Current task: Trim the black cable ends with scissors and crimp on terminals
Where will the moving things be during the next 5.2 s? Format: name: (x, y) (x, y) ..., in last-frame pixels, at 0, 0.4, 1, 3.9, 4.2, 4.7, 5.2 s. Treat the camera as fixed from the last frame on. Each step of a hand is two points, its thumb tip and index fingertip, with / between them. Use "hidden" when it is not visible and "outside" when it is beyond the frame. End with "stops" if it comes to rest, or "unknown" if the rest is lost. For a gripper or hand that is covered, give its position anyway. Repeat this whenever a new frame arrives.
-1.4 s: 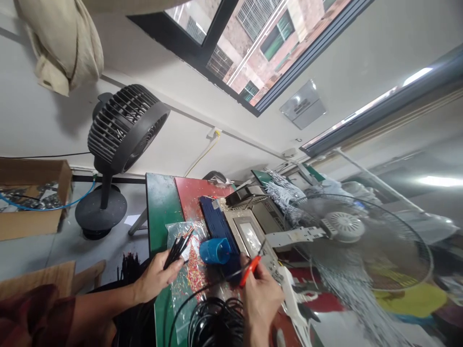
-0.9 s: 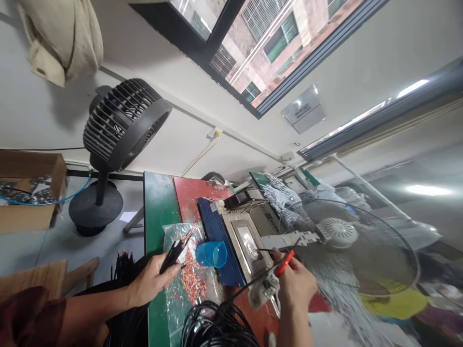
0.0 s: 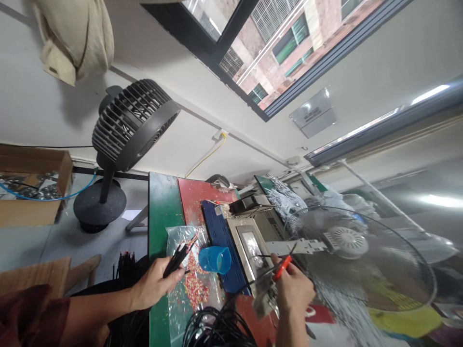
red-handled scissors: (286, 263) (286, 262) (285, 262) outside (208, 328) (212, 329) (203, 326)
bundle of black cables: (175, 261) (176, 261) (175, 262) (175, 283) (172, 298) stops
single black cable: (247, 286) (248, 285) (249, 282) (191, 298) (186, 323) (188, 324) (186, 320)
left hand: (183, 269)/(180, 275) (184, 270)/(179, 276) (183, 271)/(180, 277) (188, 309)/(189, 300) (184, 334)/(182, 331) (187, 334)/(180, 331) (188, 329)/(174, 333)
right hand: (275, 251)/(276, 262) (274, 254)/(276, 261) (273, 255)/(273, 263) (215, 323)/(216, 308) (190, 327)/(189, 307) (197, 321)/(193, 323) (188, 320)/(185, 312)

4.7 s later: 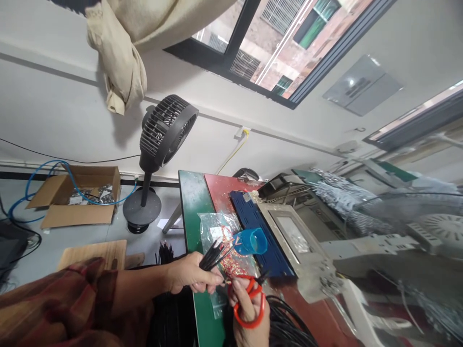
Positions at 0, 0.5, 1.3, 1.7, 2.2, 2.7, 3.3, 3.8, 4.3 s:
red-handled scissors: (250, 292) (241, 290) (228, 282) (226, 283) (242, 288) stops
bundle of black cables: (210, 258) (211, 259) (205, 234) (208, 236) (212, 244) (214, 254) stops
single black cable: (225, 282) (223, 280) (223, 249) (222, 254) (224, 266) (226, 275) (225, 277) (227, 276) (226, 273)
left hand: (224, 283)/(218, 286) (225, 281)/(213, 286) (224, 249)/(217, 252) (224, 254)/(219, 256) (227, 265)/(222, 262) (228, 277)/(219, 278) (229, 279)/(218, 282) (230, 277)/(220, 281) (231, 273)/(219, 279)
right hand: (233, 282)/(231, 288) (225, 281)/(222, 279) (217, 278)/(214, 275) (216, 276)/(211, 284) (232, 273)/(224, 289) (230, 277)/(224, 288) (232, 280)/(228, 288) (232, 276)/(223, 294) (231, 275)/(223, 292)

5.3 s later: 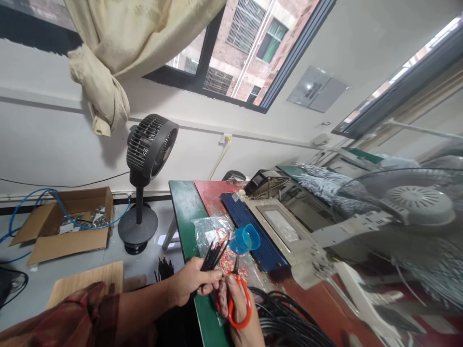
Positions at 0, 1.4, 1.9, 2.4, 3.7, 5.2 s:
red-handled scissors: (237, 288) (214, 288) (295, 288) (274, 253) (324, 234) (315, 231)
bundle of black cables: (211, 258) (201, 258) (206, 249) (210, 250) (213, 252) (213, 253)
single black cable: (222, 275) (207, 264) hidden hidden hidden hidden
single black cable: hidden hidden (303, 303) (258, 272) (321, 281) (314, 278)
left hand: (224, 273)/(216, 283) (217, 260)/(213, 272) (211, 251)/(216, 259) (216, 253)/(214, 265) (219, 255)/(216, 269) (218, 255)/(214, 271)
right hand: (228, 277)/(223, 297) (213, 296)/(207, 287) (276, 265)/(279, 273) (261, 241)/(263, 256) (306, 223)/(314, 235) (300, 223)/(307, 234)

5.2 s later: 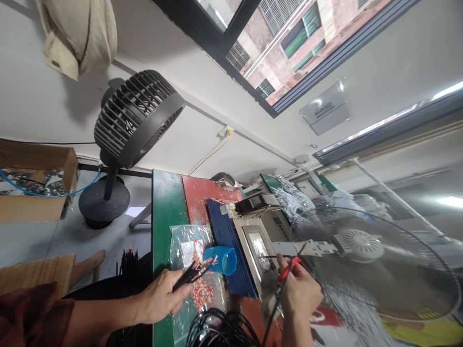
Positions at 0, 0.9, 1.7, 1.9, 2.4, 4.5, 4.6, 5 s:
red-handled scissors: (291, 265) (296, 273) (250, 279) (243, 276) (263, 303) (215, 339) (215, 340) (212, 346)
bundle of black cables: (187, 277) (186, 276) (186, 275) (186, 276) (184, 272) (176, 309) (173, 303) (167, 289)
single black cable: (275, 309) (277, 316) (220, 297) (215, 291) (244, 319) (191, 328) (190, 325) (187, 320)
left hand: (193, 284)/(184, 298) (193, 285)/(187, 297) (191, 285)/(185, 296) (192, 284)/(187, 296) (191, 281)/(189, 285) (192, 339)/(172, 343) (189, 330)/(170, 336) (184, 314)/(182, 291)
right hand: (280, 255)/(280, 263) (283, 259)/(284, 267) (242, 268)/(239, 277) (236, 266)/(234, 274) (258, 289)/(256, 302) (203, 328)/(196, 318) (204, 330)/(197, 322) (195, 334)/(193, 332)

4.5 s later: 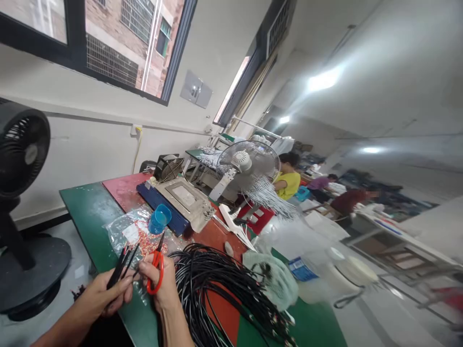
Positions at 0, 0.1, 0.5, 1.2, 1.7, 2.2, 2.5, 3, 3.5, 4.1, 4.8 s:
red-handled scissors: (156, 265) (156, 266) (153, 270) (150, 274) (144, 276) (138, 283) (138, 282) (138, 282) (140, 282) (144, 278) (151, 271)
bundle of black cables: (118, 273) (114, 272) (103, 266) (113, 268) (94, 253) (95, 252) (97, 251) (98, 251) (105, 249) (116, 244) (115, 246)
single black cable: (136, 274) (135, 273) (129, 272) (129, 282) (116, 258) (119, 254) (118, 254) (121, 254) (125, 258) (131, 256) (131, 255)
left hand: (135, 277)/(129, 299) (132, 275)/(127, 297) (122, 268)/(126, 262) (131, 275)/(119, 295) (119, 254)/(111, 268) (116, 257)/(114, 266) (116, 255)/(118, 261) (119, 253)/(118, 261) (124, 258)/(124, 262) (132, 256)/(130, 259) (130, 255)/(131, 255)
right hand: (140, 264)/(140, 267) (141, 264)/(142, 268) (132, 271)/(137, 275) (131, 275)/(133, 281) (131, 274)/(131, 278) (123, 283)/(130, 294) (123, 283)/(133, 293) (123, 285)/(132, 292) (124, 284)/(133, 292) (128, 281)/(139, 291) (138, 268)/(140, 280)

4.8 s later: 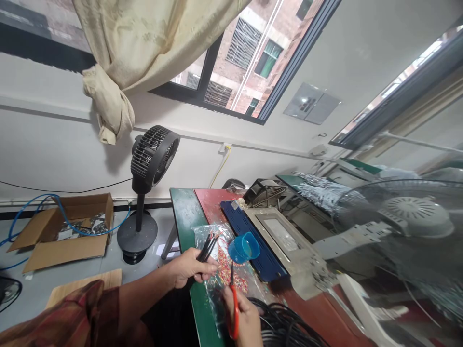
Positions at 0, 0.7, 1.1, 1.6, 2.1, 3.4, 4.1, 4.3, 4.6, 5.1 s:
red-handled scissors: (234, 300) (224, 301) (231, 303) (240, 301) (235, 306) (230, 302) (231, 304) (231, 306) (231, 304) (229, 301)
bundle of black cables: (206, 251) (205, 251) (207, 252) (211, 267) (212, 269) (208, 266) (210, 269) (211, 271) (210, 269) (207, 265)
single black cable: (218, 269) (217, 270) (218, 272) (223, 291) (221, 292) (218, 286) (219, 289) (219, 291) (219, 289) (216, 285)
left hand: (220, 269)/(216, 267) (220, 271)/(216, 270) (221, 272)/(218, 271) (224, 292)/(218, 292) (222, 293)/(218, 295) (222, 283)/(213, 291) (220, 289)/(209, 297) (218, 292)/(207, 300) (219, 289)/(209, 297) (219, 283)/(209, 294)
right hand: (223, 287)/(219, 300) (213, 290)/(216, 308) (217, 288)/(224, 309) (229, 286)/(226, 305) (227, 292)/(221, 304) (219, 285)/(216, 307) (225, 288)/(221, 311) (224, 292)/(222, 314) (227, 284)/(219, 310) (219, 283)/(212, 303)

